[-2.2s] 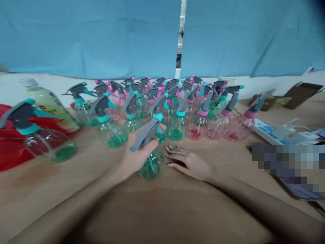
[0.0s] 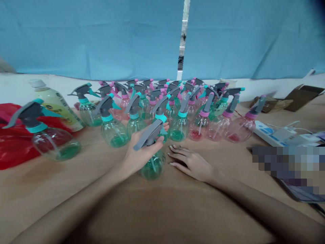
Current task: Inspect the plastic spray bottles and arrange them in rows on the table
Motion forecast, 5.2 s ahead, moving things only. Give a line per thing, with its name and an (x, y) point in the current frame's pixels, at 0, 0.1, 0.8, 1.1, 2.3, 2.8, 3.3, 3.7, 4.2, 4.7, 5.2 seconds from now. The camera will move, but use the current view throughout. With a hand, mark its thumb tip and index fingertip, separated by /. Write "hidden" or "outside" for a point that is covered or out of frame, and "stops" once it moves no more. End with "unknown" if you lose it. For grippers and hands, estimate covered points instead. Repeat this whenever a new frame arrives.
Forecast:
green spray bottle with grey trigger head: (152, 156) (152, 157) (153, 158) (136, 168) (84, 140) (83, 137) (84, 133) stops
green spray bottle with grey trigger head: (113, 125) (113, 125) (113, 125) (113, 125) (113, 125) (112, 131) (112, 156) (129, 185) (154, 177) (154, 164) (154, 163)
left hand: (162, 137)/(166, 126) (163, 137)/(167, 126) (160, 164)/(155, 144) (140, 179)/(137, 155) (86, 142)/(77, 128) (85, 139)/(79, 128) (73, 165)/(60, 139) (145, 188)/(138, 144) (164, 158)/(169, 145) (163, 147)/(170, 134) (160, 149)/(168, 136)
right hand: (174, 166)/(167, 155) (174, 166)/(167, 155) (174, 167)/(168, 156) (165, 166)/(161, 159) (100, 137)/(118, 117) (99, 141)/(117, 118) (95, 176)/(118, 146) (114, 211)/(135, 175) (149, 209)/(159, 164) (177, 169)/(171, 156) (173, 164)/(167, 155)

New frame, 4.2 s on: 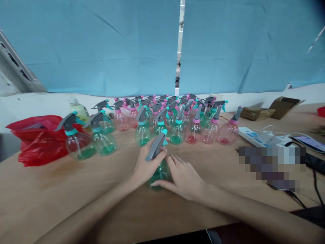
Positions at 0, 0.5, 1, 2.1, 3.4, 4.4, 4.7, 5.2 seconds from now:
green spray bottle with grey trigger head: (157, 166) (157, 157) (158, 155) stops
left hand: (165, 150)/(168, 141) (164, 143)/(169, 135) (162, 145)/(167, 136) (162, 143)/(168, 135) (162, 142)/(166, 136) (161, 142)/(166, 140) (162, 143)/(167, 135) (163, 142)/(167, 131)
right hand: (154, 184)/(161, 157) (176, 165)/(171, 155) (172, 161)/(167, 155) stops

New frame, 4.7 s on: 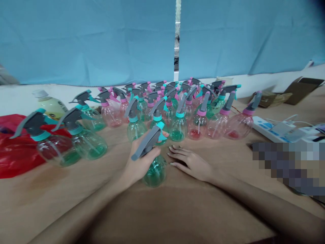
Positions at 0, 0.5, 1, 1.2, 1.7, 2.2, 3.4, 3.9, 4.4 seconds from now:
green spray bottle with grey trigger head: (153, 162) (152, 162) (152, 162) (152, 162) (152, 163) (151, 163) (155, 159) (161, 158) (162, 161)
left hand: (158, 147)/(165, 137) (160, 146)/(165, 130) (161, 146)/(166, 130) (161, 147)/(166, 131) (159, 147)/(165, 136) (157, 147)/(164, 142) (162, 143)/(167, 130) (173, 146)/(174, 133) (174, 144)/(173, 135)

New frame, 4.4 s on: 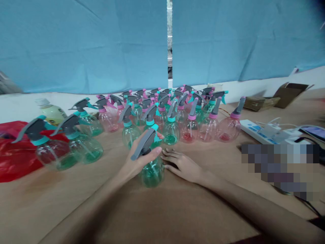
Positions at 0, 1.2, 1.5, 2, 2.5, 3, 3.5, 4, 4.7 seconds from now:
green spray bottle with grey trigger head: (150, 163) (149, 163) (149, 163) (149, 163) (151, 169) (150, 171) stops
left hand: (161, 147)/(161, 138) (158, 152)/(161, 142) (158, 153)/(161, 141) (163, 153)/(163, 138) (166, 155)/(167, 139) (159, 158)/(167, 139) (164, 158)/(169, 142) (164, 154)/(170, 145) (162, 155)/(170, 145)

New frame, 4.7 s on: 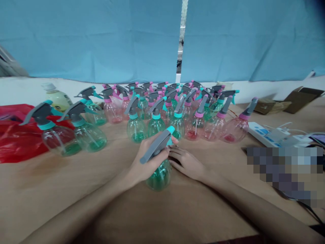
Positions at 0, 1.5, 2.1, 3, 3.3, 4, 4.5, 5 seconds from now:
green spray bottle with grey trigger head: (157, 164) (103, 147) (113, 130) stops
green spray bottle with grey trigger head: (136, 123) (136, 123) (136, 123) (132, 144) (133, 170) (145, 161) stops
left hand: (168, 149)/(177, 140) (110, 154)/(102, 144) (118, 134)/(107, 121) (117, 158)/(108, 133) (146, 158)/(143, 132) (153, 145)/(163, 133) (152, 146)/(162, 134) (154, 146)/(161, 137)
right hand: (169, 163)/(163, 153) (161, 158)/(157, 152) (128, 130)/(141, 119) (124, 152)/(137, 140) (126, 183)/(138, 158) (165, 181)/(163, 157) (166, 170)/(161, 156) (166, 170)/(162, 155)

